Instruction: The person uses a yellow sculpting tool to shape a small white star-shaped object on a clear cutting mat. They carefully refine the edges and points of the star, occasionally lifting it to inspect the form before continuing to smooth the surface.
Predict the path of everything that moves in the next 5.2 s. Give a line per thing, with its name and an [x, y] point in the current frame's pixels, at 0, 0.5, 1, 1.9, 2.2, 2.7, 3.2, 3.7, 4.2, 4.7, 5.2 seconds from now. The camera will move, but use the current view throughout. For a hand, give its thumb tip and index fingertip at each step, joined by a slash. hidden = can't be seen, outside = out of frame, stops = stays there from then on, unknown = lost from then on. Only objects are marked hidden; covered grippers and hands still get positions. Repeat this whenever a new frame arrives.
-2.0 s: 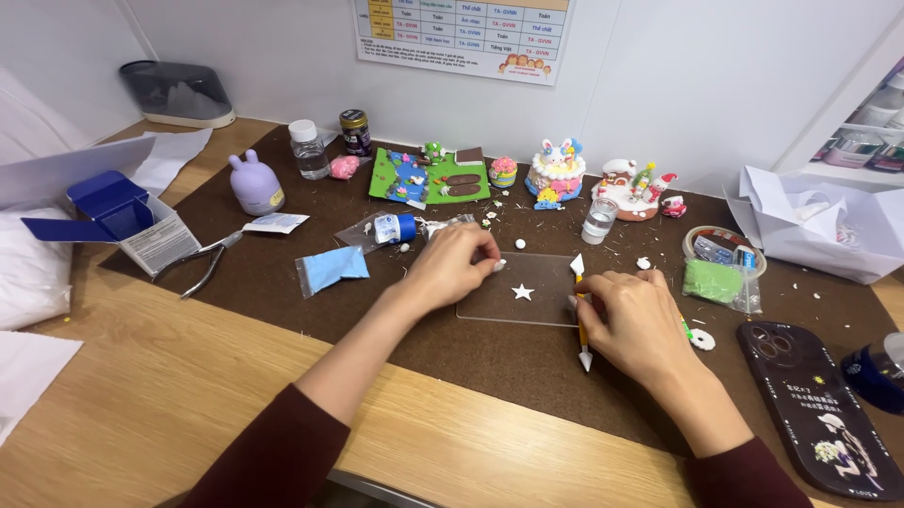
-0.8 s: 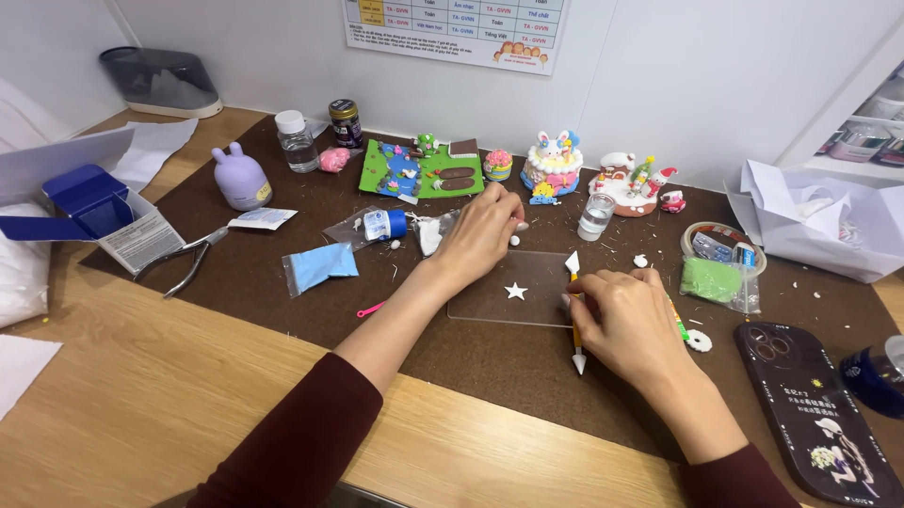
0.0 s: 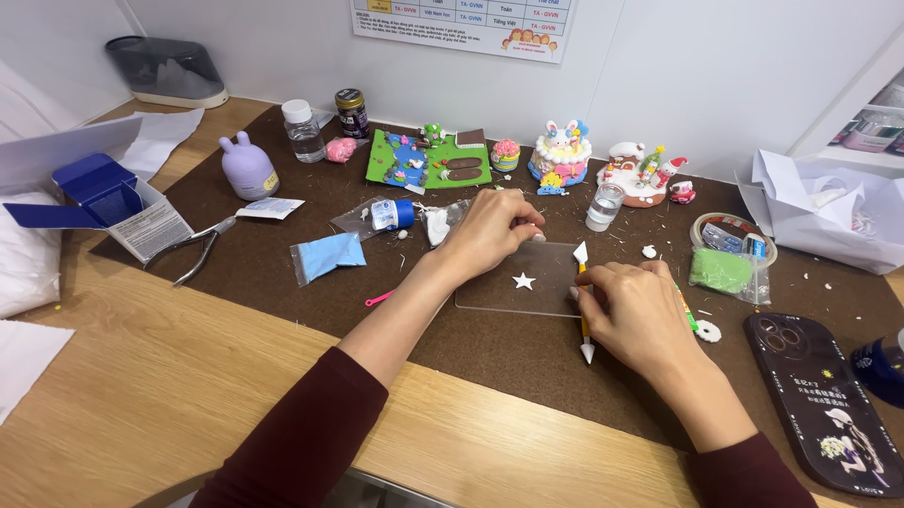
yellow sculpting tool with white tips: [583, 303] [583, 303] [583, 303] [583, 303] [583, 303] [583, 303] [613, 317] [598, 225] [628, 259] [610, 294] [605, 300]
left hand: [536, 228]/[539, 225] [538, 228]/[531, 228] [531, 218]/[530, 226] [529, 226]/[535, 239] [525, 228]/[535, 234] [511, 228]/[517, 233] [517, 266]/[494, 268] [520, 281]/[491, 276] [522, 276]/[495, 276] stops
right hand: [580, 292]/[580, 288] [581, 292]/[581, 288] [582, 294]/[581, 290] [582, 294]/[582, 291] [585, 294]/[586, 293] [588, 295]/[597, 288] [605, 315]/[604, 272] [615, 262]/[615, 212] [577, 261]/[585, 261] [563, 289]/[568, 291] [562, 290]/[565, 293]

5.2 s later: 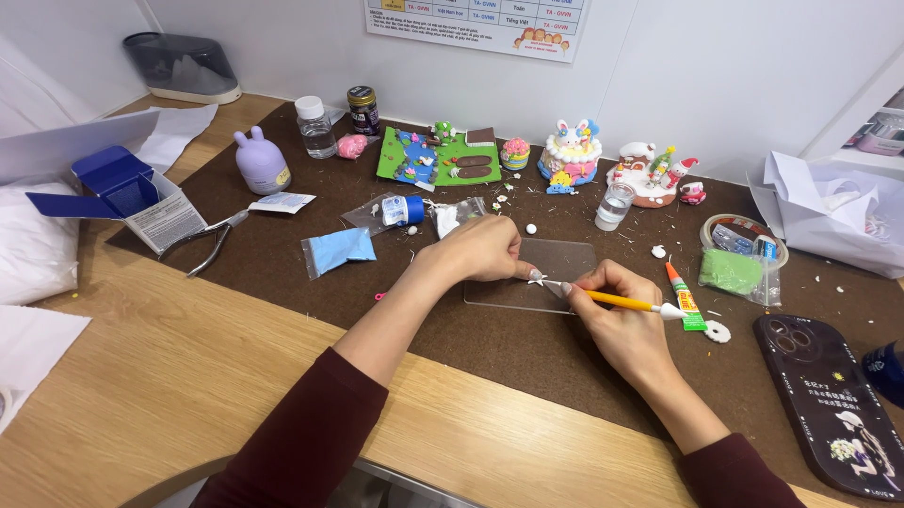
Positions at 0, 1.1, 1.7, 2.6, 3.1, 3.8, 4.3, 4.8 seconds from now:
yellow sculpting tool with white tips: [614, 299] [616, 300] [617, 296] [622, 292] [624, 293] [625, 291] [623, 286] [631, 229]
small white clay star: [537, 279] [537, 279] [537, 279] [537, 279] [540, 279] [548, 273] [551, 268] [559, 262]
left hand: [532, 278]/[507, 276] [533, 278]/[507, 277] [532, 278]/[506, 277] [533, 275]/[530, 266] [537, 280]/[537, 268] [546, 270]/[549, 268] [544, 267]/[550, 268] [549, 259]/[547, 265]
right hand: [571, 289]/[574, 291] [574, 290]/[575, 291] [578, 287]/[579, 287] [585, 274]/[585, 269] [587, 276]/[586, 269] [590, 274]/[586, 266] [592, 271]/[588, 261] [616, 253]/[616, 254]

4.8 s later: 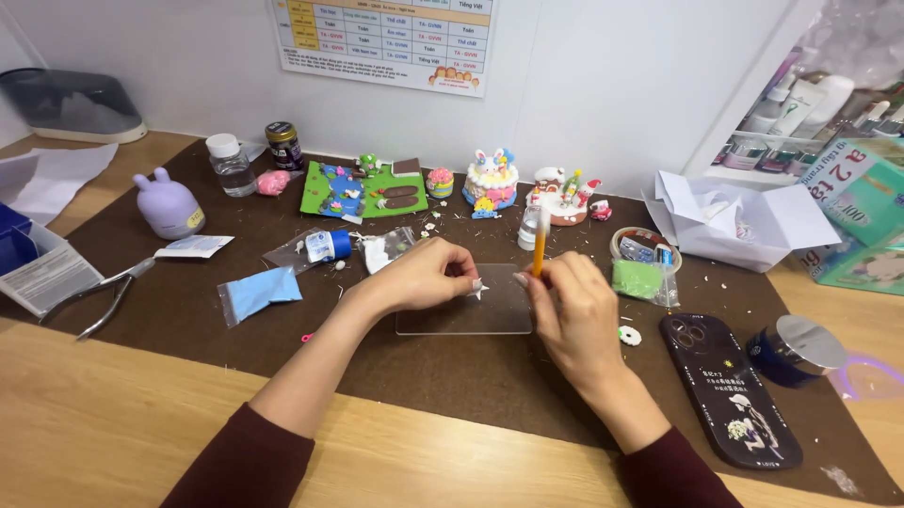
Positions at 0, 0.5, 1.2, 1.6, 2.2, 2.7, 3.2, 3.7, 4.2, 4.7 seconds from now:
yellow sculpting tool with white tips: [540, 251] [509, 306] [509, 309] [508, 308] [509, 307] [513, 306] [522, 300] [533, 271] [563, 273] [557, 273]
right hand: [530, 274]/[530, 275] [507, 323]/[537, 339] [505, 322]/[535, 342] [504, 321]/[534, 343] [505, 320]/[536, 344] [510, 319]/[537, 341] [523, 308]/[542, 333] [533, 289]/[533, 301] [520, 285]/[516, 281] [518, 282]/[521, 283]

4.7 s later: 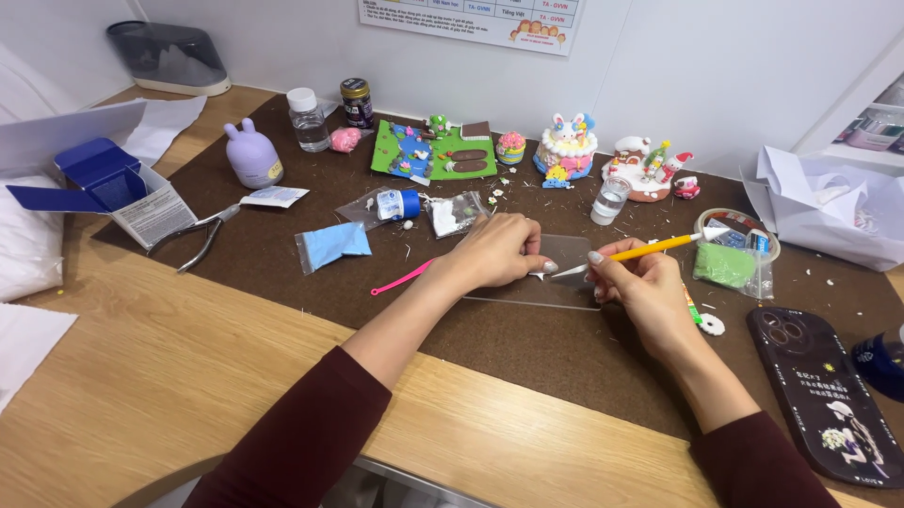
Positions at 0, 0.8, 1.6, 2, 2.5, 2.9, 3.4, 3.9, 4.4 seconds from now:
yellow sculpting tool with white tips: [638, 251] [629, 248] [624, 247] [629, 248] [643, 248] [645, 246] [662, 242] [684, 242] [639, 250]
small white clay ball: [531, 222] [531, 222] [531, 222] [531, 222] [531, 222] [548, 235] [570, 250] [549, 237] [529, 225]
left hand: [547, 266]/[528, 262] [546, 268]/[530, 262] [545, 271]/[531, 263] [545, 270]/[533, 263] [489, 252]/[490, 245] [542, 250]/[550, 240] [568, 269]/[579, 240] [556, 240]/[558, 235] [508, 214]/[520, 210]
right hand: [593, 257]/[595, 258] [584, 253]/[587, 257] [582, 251]/[590, 255] [592, 257]/[598, 256] [605, 248]/[610, 251] [606, 241]/[610, 246] [616, 232]/[626, 237] [641, 229]/[649, 235] [596, 254]/[598, 253]

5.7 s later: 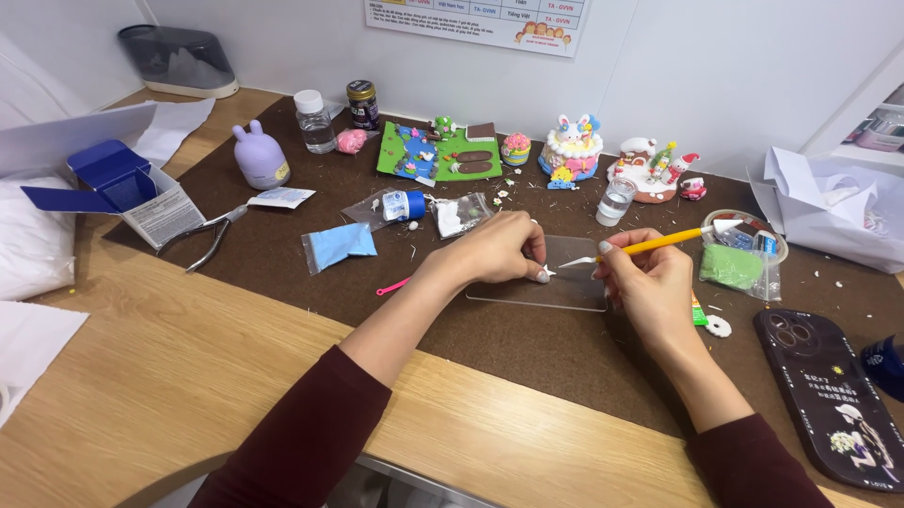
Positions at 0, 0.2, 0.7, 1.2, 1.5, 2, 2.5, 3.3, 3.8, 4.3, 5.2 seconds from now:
yellow sculpting tool with white tips: [648, 246] [649, 244] [638, 242] [615, 259] [624, 250] [632, 249] [622, 253] [674, 243] [664, 248] stops
small white clay star: [547, 272] [549, 276] [562, 265] [568, 267] [573, 260] [580, 245] [580, 253] [574, 219] [583, 228] stops
left hand: [542, 277]/[537, 267] [544, 282]/[542, 270] [558, 271]/[565, 251] [560, 270]/[571, 242] [561, 259]/[574, 238] [572, 250]/[573, 257] [575, 253]/[573, 260] [569, 221]/[568, 230] [575, 230]/[575, 236] [576, 232]/[575, 241] [568, 233]/[572, 247]
right hand: [605, 248]/[604, 247] [604, 243]/[604, 246] [616, 234]/[604, 258] [589, 271]/[585, 262] [589, 264]/[587, 268] [594, 250]/[591, 253] [589, 264]/[587, 265] [635, 222]/[624, 240] [622, 229]/[616, 236] [620, 229]/[616, 241] [628, 230]/[618, 220]

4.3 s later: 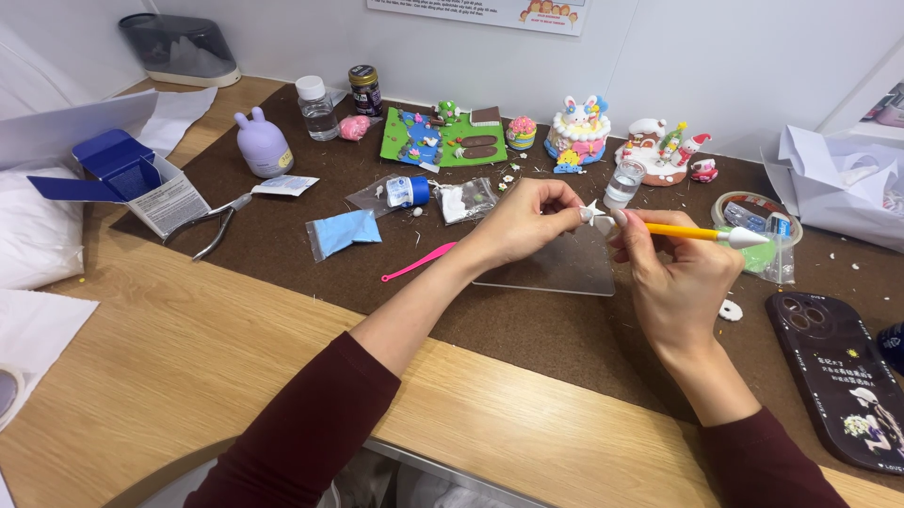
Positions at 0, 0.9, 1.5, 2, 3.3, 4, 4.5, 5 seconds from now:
yellow sculpting tool with white tips: [675, 230] [673, 232] [637, 260] [679, 227] [692, 223] [697, 220] [679, 230] [675, 232]
small white clay star: [592, 213] [590, 217] [593, 229] [588, 223] [581, 221] [557, 251] stops
left hand: [584, 214]/[582, 224] [576, 216]/[579, 230] [587, 224]/[585, 233] [584, 216]/[583, 225] [580, 223]/[586, 201] [536, 237]/[566, 240] [522, 211]/[526, 209] [538, 209]/[539, 196]
right hand: [629, 209]/[625, 223] [637, 212]/[627, 201] [611, 239]/[607, 229] [641, 208]/[637, 197] [641, 203]/[628, 213] [650, 202]/[636, 222] [640, 216]/[630, 215] [641, 223]/[629, 219]

